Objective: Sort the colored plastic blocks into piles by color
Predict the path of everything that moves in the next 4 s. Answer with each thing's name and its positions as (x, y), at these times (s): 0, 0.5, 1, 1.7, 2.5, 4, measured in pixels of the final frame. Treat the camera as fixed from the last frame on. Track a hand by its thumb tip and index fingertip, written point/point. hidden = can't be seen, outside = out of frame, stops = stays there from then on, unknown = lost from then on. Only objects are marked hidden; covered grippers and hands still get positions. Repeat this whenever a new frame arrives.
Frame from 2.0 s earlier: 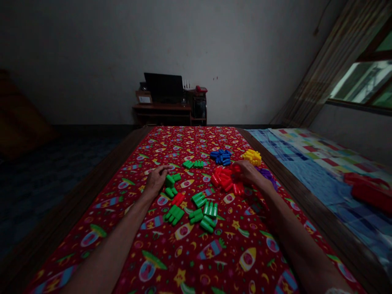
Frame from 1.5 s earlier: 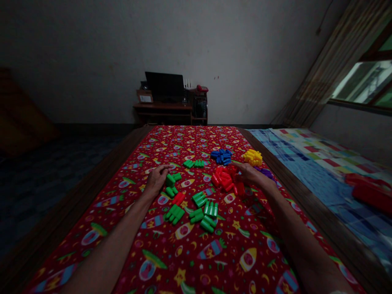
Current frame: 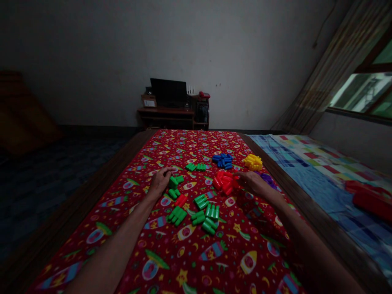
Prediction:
red plastic block: (181, 201) (181, 201) (198, 187) (223, 171) hidden hidden
green plastic block: (202, 202) (202, 202) (202, 202) (202, 202) (202, 202) (237, 208)
left hand: (172, 172)/(175, 170) (171, 172)/(176, 171) (172, 172)/(176, 170) (171, 172)/(176, 170) (169, 170)/(173, 166) (176, 211)/(182, 199)
right hand: (238, 182)/(234, 181) (211, 202)/(208, 205) (199, 192)/(194, 188) (225, 172)/(222, 172) (178, 179)/(181, 179) (237, 213)/(230, 203)

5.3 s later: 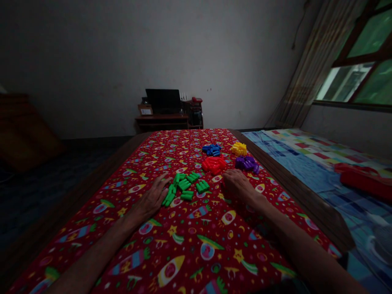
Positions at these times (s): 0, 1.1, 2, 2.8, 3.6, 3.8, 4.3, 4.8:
green two-prong block: (187, 195) (187, 195) (189, 196) (201, 189) (213, 181) (226, 178) (224, 182) (224, 182)
green plastic block: (172, 189) (172, 189) (172, 189) (170, 189) (179, 193) (181, 195) (187, 198) (193, 198)
left hand: (166, 190)/(173, 180) (167, 190)/(172, 178) (167, 190)/(172, 180) (172, 198)/(171, 181) (185, 194)/(188, 183) (179, 189)/(182, 177) (187, 192)/(186, 186) (192, 194)/(187, 188)
right hand: (223, 183)/(218, 183) (218, 191)/(214, 187) (192, 211)/(190, 207) unknown

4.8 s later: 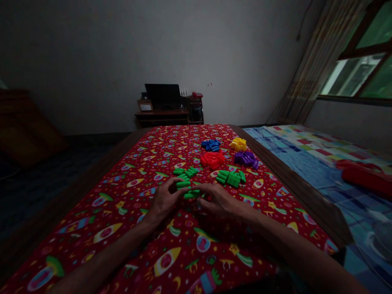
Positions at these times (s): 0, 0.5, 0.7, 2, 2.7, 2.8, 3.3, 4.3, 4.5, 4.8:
green plastic block: (192, 172) (192, 172) (192, 172) (192, 172) (197, 175) (198, 177) (203, 185) (226, 168) hidden hidden
green plastic block: (179, 171) (179, 171) (179, 171) (179, 171) (187, 180) (185, 181) (176, 181) (181, 185) stops
green plastic block: (192, 194) (217, 167) (233, 170) hidden hidden hidden hidden hidden hidden hidden
left hand: (189, 188)/(185, 183) (183, 184)/(178, 182) (184, 186)/(181, 183) (181, 189)/(188, 187) (190, 183)/(193, 177) (196, 185)/(196, 176) (204, 187)/(203, 183) (196, 181)/(196, 180) (202, 184)/(204, 184) (188, 191)/(191, 183)
right hand: (198, 203)/(189, 192) (219, 171)/(216, 169) (234, 169)/(232, 169) (239, 167)/(240, 173) (229, 169)/(229, 174) (222, 176)/(221, 181) (209, 189)/(207, 187) (227, 167)/(222, 165) (210, 183)/(201, 179) (228, 167)/(224, 165)

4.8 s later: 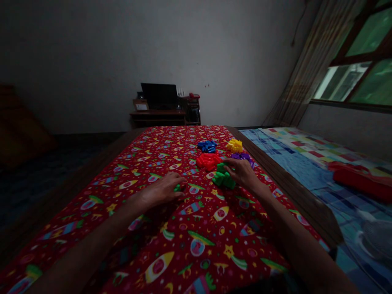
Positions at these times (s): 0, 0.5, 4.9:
green plastic block: (178, 188) (196, 180) hidden
left hand: (183, 193)/(187, 184) (196, 187)/(198, 171) (143, 171)/(148, 170)
right hand: (224, 168)/(220, 166) (217, 174)/(213, 171) (256, 134)/(243, 139)

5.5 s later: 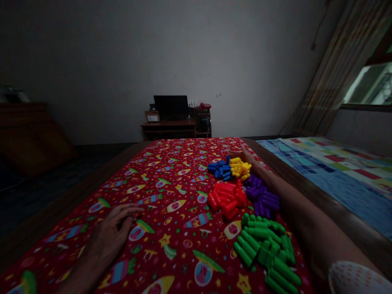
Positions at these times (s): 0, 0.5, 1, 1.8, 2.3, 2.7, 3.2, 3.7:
bunch of blue blocks: (220, 170) (185, 184) (127, 246) (127, 246) (119, 256) (103, 283) (103, 283) outside
bunch of yellow blocks: (240, 168) (211, 181) (195, 199) (197, 208) (171, 213) (160, 222) (160, 222) (113, 236)
bunch of red blocks: (227, 198) (219, 209) (222, 219) (223, 218) (204, 239) (201, 245) (191, 249) hidden
bunch of purple blocks: (262, 197) (251, 209) (252, 213) (240, 219) (231, 223) (217, 219) (210, 216) (128, 220)
bunch of green blocks: (266, 249) (265, 256) (266, 261) (269, 253) outside (261, 280) (250, 291) (202, 290)
left hand: (134, 215)/(141, 214) (134, 215)/(144, 213) (130, 212)/(142, 204) (134, 207)/(147, 199) (133, 206)/(146, 198) (132, 205)/(146, 195) outside (178, 275)/(188, 255)
right hand: (240, 143)/(228, 153) (185, 165)/(179, 177) (181, 158)/(190, 169) unknown

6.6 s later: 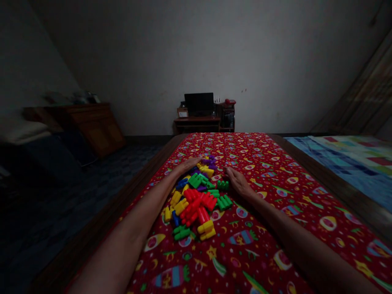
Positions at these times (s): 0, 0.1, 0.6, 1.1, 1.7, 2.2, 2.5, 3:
bunch of red blocks: (197, 207) (197, 207) (196, 203) (195, 189) (195, 177) (212, 181) (211, 187) (207, 192)
bunch of purple blocks: (210, 164) (217, 167) (223, 170) (224, 174) (224, 178) (239, 186) stops
left hand: (203, 157)/(205, 161) (209, 159)/(211, 165) (206, 240)/(220, 219) (203, 184)/(207, 171) (164, 192)/(161, 180) (219, 165)/(220, 161) (211, 149)/(213, 150) (236, 162)/(240, 161)
right hand: (227, 169)/(221, 172) (227, 169)/(221, 171) (227, 154)/(222, 159) unknown

